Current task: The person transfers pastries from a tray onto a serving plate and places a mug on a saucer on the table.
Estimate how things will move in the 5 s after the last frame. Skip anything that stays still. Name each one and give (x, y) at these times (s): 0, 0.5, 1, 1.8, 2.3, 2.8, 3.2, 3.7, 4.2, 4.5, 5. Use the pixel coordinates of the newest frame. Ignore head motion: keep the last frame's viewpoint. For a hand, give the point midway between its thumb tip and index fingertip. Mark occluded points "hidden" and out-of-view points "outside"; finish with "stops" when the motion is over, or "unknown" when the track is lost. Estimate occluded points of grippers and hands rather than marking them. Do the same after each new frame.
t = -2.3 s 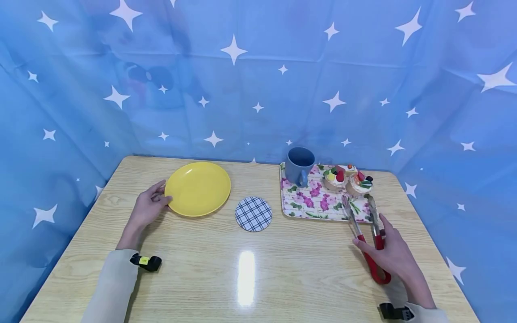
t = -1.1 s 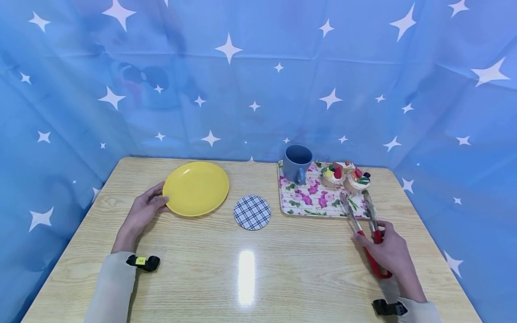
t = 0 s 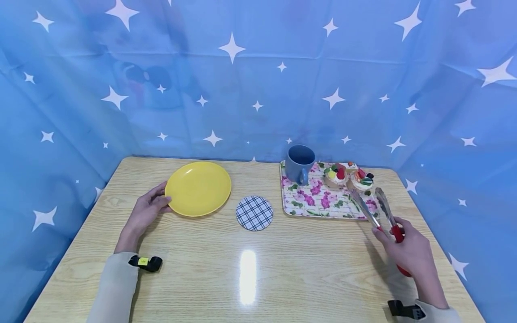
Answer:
metal tongs with red handles: (387, 229) (388, 223) (385, 217) (381, 211) (377, 208) (376, 207) (377, 207) stops
right hand: (393, 223) (394, 218) (392, 212) (387, 207) (385, 204) stops

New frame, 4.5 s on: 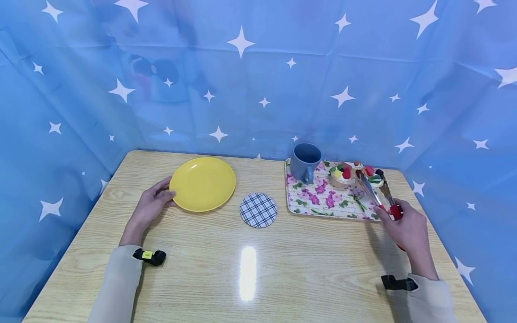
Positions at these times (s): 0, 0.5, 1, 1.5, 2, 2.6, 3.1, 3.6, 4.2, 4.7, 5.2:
metal tongs with red handles: (387, 208) (387, 208) (384, 208) (378, 207) (370, 208) (362, 209) (357, 208) (350, 205) (338, 206) (328, 204) (315, 203)
cream tart with red, dark and green-striped toppings: (372, 178) (371, 177) (367, 175) (360, 175) (351, 175) (342, 176) (335, 176) (326, 172) (313, 174) (303, 174) (289, 174)
right hand: (391, 205) (390, 204) (387, 204) (381, 205) (374, 205) (365, 205) (359, 204) (351, 201) (339, 203) (329, 201) (316, 201)

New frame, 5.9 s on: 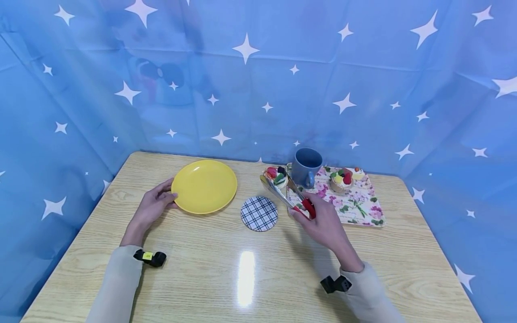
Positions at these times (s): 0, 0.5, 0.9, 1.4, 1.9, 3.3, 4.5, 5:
metal tongs with red handles: (301, 205) (292, 204) (285, 203) (277, 200) (269, 197) (247, 189) (228, 183) (222, 182)
cream tart with red, dark and green-striped toppings: (276, 177) (268, 178) (262, 177) (254, 175) (246, 174) (224, 168) (208, 164) (204, 165)
right hand: (302, 204) (293, 203) (286, 202) (278, 200) (270, 196) (248, 189) (231, 181) (226, 181)

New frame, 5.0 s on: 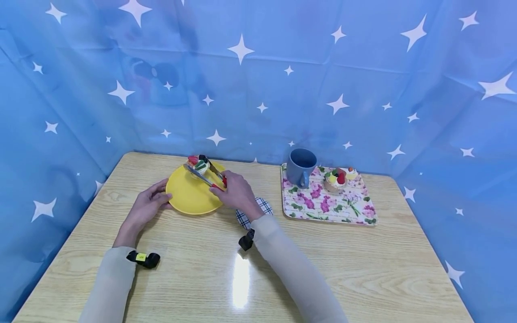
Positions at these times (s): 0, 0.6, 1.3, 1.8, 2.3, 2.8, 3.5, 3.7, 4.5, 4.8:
metal tongs with red handles: (217, 182) (217, 182) (219, 181) (225, 182) (230, 185) (233, 188) (243, 192) (246, 192) (261, 194) (269, 193)
right hand: (222, 182) (220, 183) (223, 182) (227, 182) (232, 184) (234, 187) (244, 190) (248, 191) (262, 192) (270, 190)

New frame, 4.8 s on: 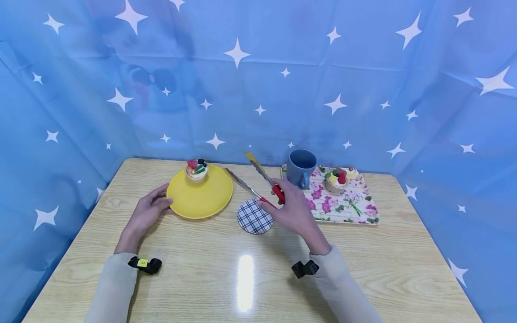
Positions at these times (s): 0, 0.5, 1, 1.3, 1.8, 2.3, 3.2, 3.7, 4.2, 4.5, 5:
metal tongs with red handles: (270, 195) (280, 193) (293, 191) (302, 190) (315, 189) (327, 191) (347, 195) (352, 196) (354, 199) stops
right hand: (270, 192) (281, 190) (293, 188) (302, 187) (318, 186) (329, 187) (350, 190) (356, 191) (360, 194) (360, 196) (360, 198)

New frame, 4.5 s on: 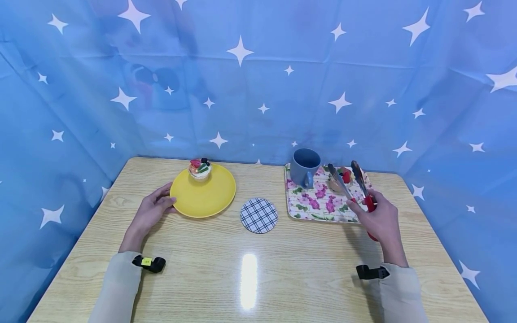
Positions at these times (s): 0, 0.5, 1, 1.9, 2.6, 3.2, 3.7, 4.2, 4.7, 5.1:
cream tart with strawberry and yellow fruit: (343, 179) (343, 179) (343, 179) (342, 178) (343, 177) (343, 175) (341, 173) (340, 171) (339, 167) (337, 167)

